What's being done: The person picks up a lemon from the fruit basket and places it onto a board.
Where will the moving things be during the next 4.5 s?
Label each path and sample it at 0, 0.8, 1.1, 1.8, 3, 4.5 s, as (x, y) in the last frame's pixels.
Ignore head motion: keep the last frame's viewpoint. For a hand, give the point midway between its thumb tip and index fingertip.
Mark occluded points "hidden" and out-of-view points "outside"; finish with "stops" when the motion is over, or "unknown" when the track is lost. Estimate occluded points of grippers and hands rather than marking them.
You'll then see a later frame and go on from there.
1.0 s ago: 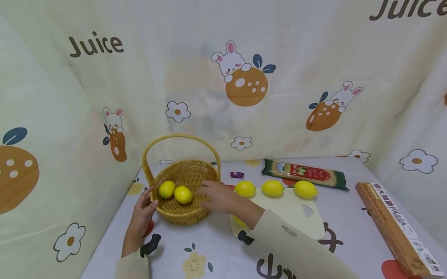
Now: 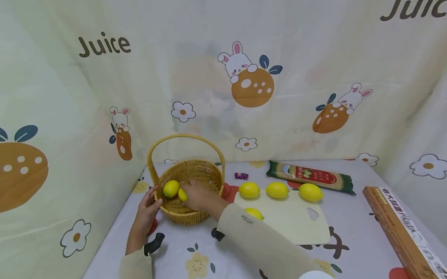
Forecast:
yellow lemon: (185, 194) (188, 199) (189, 198) (206, 198) (270, 208) (283, 221)
right hand: (190, 192) (193, 194) (195, 193) (212, 195) (273, 206) (286, 218)

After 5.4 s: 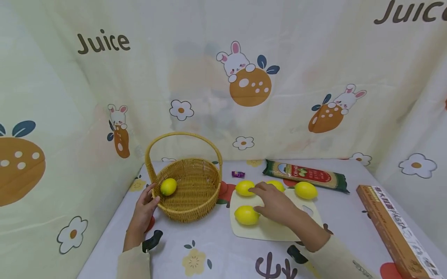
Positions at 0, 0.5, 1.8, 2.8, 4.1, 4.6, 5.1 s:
yellow lemon: (168, 187) (168, 187) (167, 188) (187, 189) (201, 191) (221, 191) (247, 193)
right hand: (257, 198) (208, 189) (175, 188) (193, 187) (206, 190) (224, 190) (249, 194)

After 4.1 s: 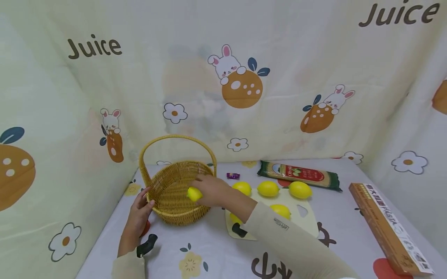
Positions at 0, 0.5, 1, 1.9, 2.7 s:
yellow lemon: (196, 193) (216, 193) (241, 194) (291, 201) (310, 216)
right hand: (200, 192) (219, 191) (244, 194) (290, 200) (309, 215)

